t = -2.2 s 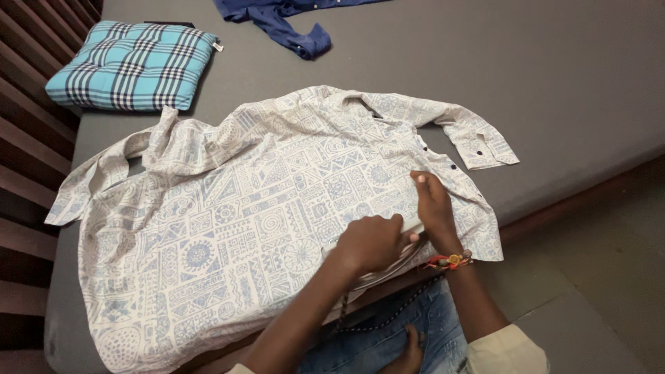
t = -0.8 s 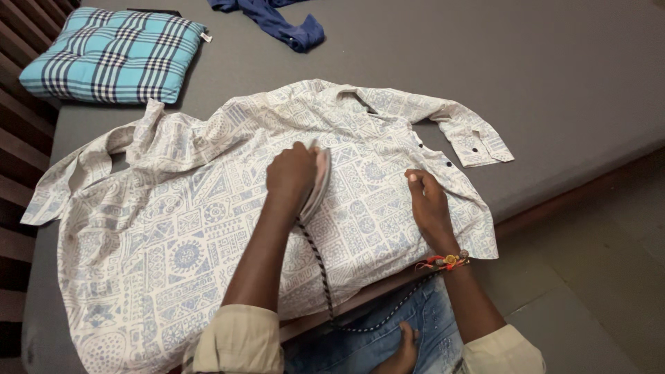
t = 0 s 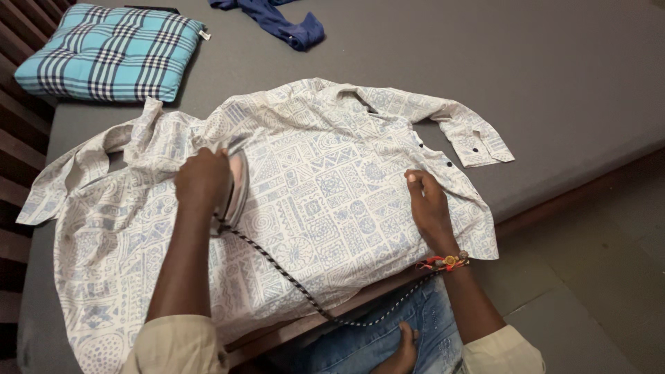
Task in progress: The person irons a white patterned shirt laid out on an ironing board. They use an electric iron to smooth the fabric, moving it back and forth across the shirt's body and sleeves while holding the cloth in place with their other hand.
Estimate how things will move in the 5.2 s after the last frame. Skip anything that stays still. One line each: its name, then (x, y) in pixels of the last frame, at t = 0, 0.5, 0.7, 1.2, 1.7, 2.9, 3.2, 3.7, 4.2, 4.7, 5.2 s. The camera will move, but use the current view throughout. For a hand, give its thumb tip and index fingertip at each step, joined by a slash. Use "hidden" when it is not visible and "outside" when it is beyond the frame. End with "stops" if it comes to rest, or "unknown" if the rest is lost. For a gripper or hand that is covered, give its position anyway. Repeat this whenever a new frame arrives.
pink and silver electric iron: (226, 192) (177, 208) (178, 209) (171, 230) (144, 239) (123, 258) (128, 265) (162, 288) (210, 303) (291, 285) (366, 253)
left hand: (221, 149)/(209, 165) (167, 163)/(150, 178) (170, 163)/(152, 178) (162, 186)/(145, 202) (131, 194)/(113, 210) (111, 213)/(92, 230) (122, 220)/(113, 246) (172, 256)/(161, 273) (229, 275)/(216, 273) (311, 262)/(293, 271) (390, 240)/(380, 232)

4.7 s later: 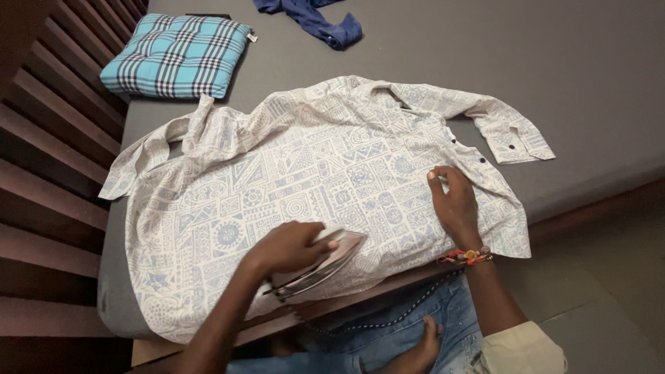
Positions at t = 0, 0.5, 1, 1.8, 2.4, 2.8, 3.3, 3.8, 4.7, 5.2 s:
pink and silver electric iron: (317, 264) (389, 239) (410, 219) (397, 175) (335, 158) (321, 148) (322, 151) (343, 155) (385, 172) (413, 187)
left hand: (336, 244)/(319, 252) (413, 226)/(404, 219) (439, 195)/(422, 199) (408, 138)/(391, 139) (341, 124)/(329, 128) (322, 112)/(311, 119) (329, 118)/(320, 121) (357, 123)/(345, 129) (402, 142)/(389, 150) (435, 159)/(418, 158)
right hand: (431, 175)/(434, 174) (443, 172)/(439, 170) (455, 176)/(457, 162) (462, 175)/(466, 158) (462, 175)/(466, 159) (462, 175)/(468, 159) (461, 175)/(467, 159) (460, 174)/(467, 159) (456, 173)/(466, 158) (465, 170)/(474, 156)

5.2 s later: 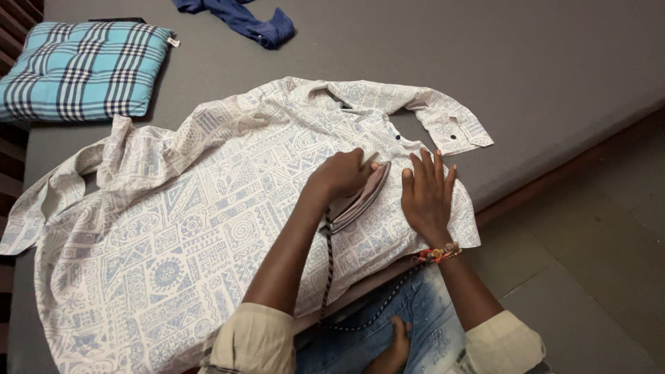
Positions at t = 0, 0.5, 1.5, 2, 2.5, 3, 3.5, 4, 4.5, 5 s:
pink and silver electric iron: (357, 195) (383, 209) (276, 206) (222, 216) (183, 233) (144, 250) (102, 274) (102, 305) (129, 334) (204, 292)
left hand: (376, 165)/(359, 165) (408, 184)/(389, 181) (278, 167)/(266, 172) (220, 174)/(207, 184) (174, 191)/(161, 199) (133, 208)/(117, 218) (88, 232)/(72, 244) (102, 267)/(93, 271) (157, 326)/(139, 317) (223, 278)/(208, 268)
right hand: (405, 172)/(413, 157) (424, 167)/(423, 149) (410, 166)/(412, 154) (351, 184)/(364, 161) (278, 223)/(286, 192) (279, 222)/(286, 193) (279, 222)/(287, 193) (277, 225)/(286, 194) (277, 224)/(286, 194) (287, 213)/(285, 198)

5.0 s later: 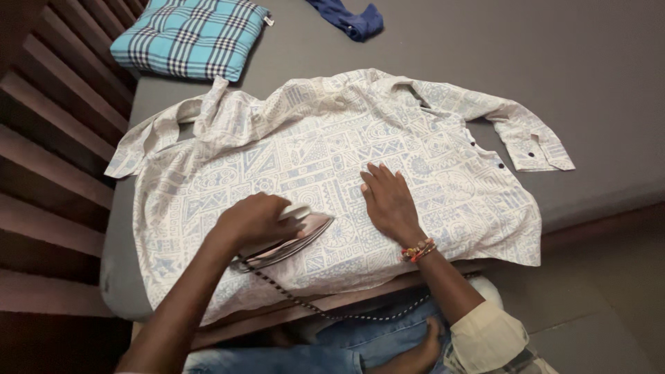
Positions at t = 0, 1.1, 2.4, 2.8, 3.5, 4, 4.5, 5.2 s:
pink and silver electric iron: (283, 241) (271, 265) (316, 208) (330, 172) (327, 161) (287, 215) (213, 273) (307, 232)
left hand: (302, 232)/(288, 221) (287, 259)/(269, 255) (339, 176)/(321, 200) (341, 130)/(332, 157) (336, 121)/(320, 131) (300, 182)/(282, 194) (229, 259)/(209, 271) (329, 220)/(308, 229)
right hand: (364, 188)/(363, 174) (360, 194)/(364, 174) (369, 186)/(371, 169) (365, 186)/(382, 154) (371, 183)/(400, 162) (365, 190)/(370, 179) (362, 192)/(367, 183) (402, 173)/(401, 164)

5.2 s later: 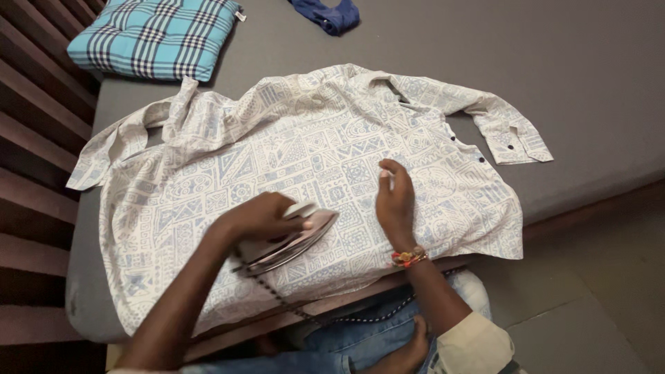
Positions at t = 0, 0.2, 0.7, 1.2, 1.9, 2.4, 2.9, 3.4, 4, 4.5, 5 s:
pink and silver electric iron: (287, 239) (329, 219) (352, 180) (301, 155) (261, 164) (215, 186) (179, 203) (167, 216) (155, 239) (166, 273) (197, 267)
left hand: (310, 226)/(288, 235) (356, 198)/(334, 213) (367, 136)/(357, 160) (297, 105)/(294, 123) (267, 123)/(249, 136) (221, 144)/(199, 160) (184, 161)/(165, 183) (174, 174)/(157, 192) (159, 202)/(144, 214) (169, 241)/(155, 232) (211, 236)/(206, 231)
right hand: (384, 173)/(383, 164) (411, 167)/(408, 162) (417, 166)/(415, 161) (416, 164)/(412, 160) (415, 163)/(410, 160) (413, 164)/(407, 161) (412, 165)/(406, 162) stops

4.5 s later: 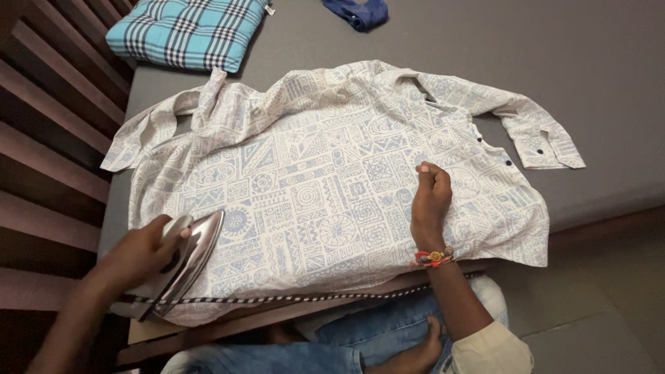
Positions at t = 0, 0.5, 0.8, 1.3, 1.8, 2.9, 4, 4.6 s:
pink and silver electric iron: (179, 264) (209, 260) (256, 248) (341, 237) (408, 226) (181, 267) (343, 202) (414, 208)
left hand: (183, 233)/(170, 223) (224, 230)/(219, 225) (275, 227)/(265, 220) (367, 215)/(348, 215) (433, 199)/(411, 198) (183, 235)/(167, 252) (366, 172)/(348, 174) (451, 181)/(430, 177)
right hand: (425, 168)/(421, 166) (424, 170)/(420, 167) (425, 169)/(420, 166) (431, 170)/(422, 169) (453, 161)/(443, 162) (429, 170)/(428, 167) (440, 168)/(436, 165) (482, 165)/(468, 160)

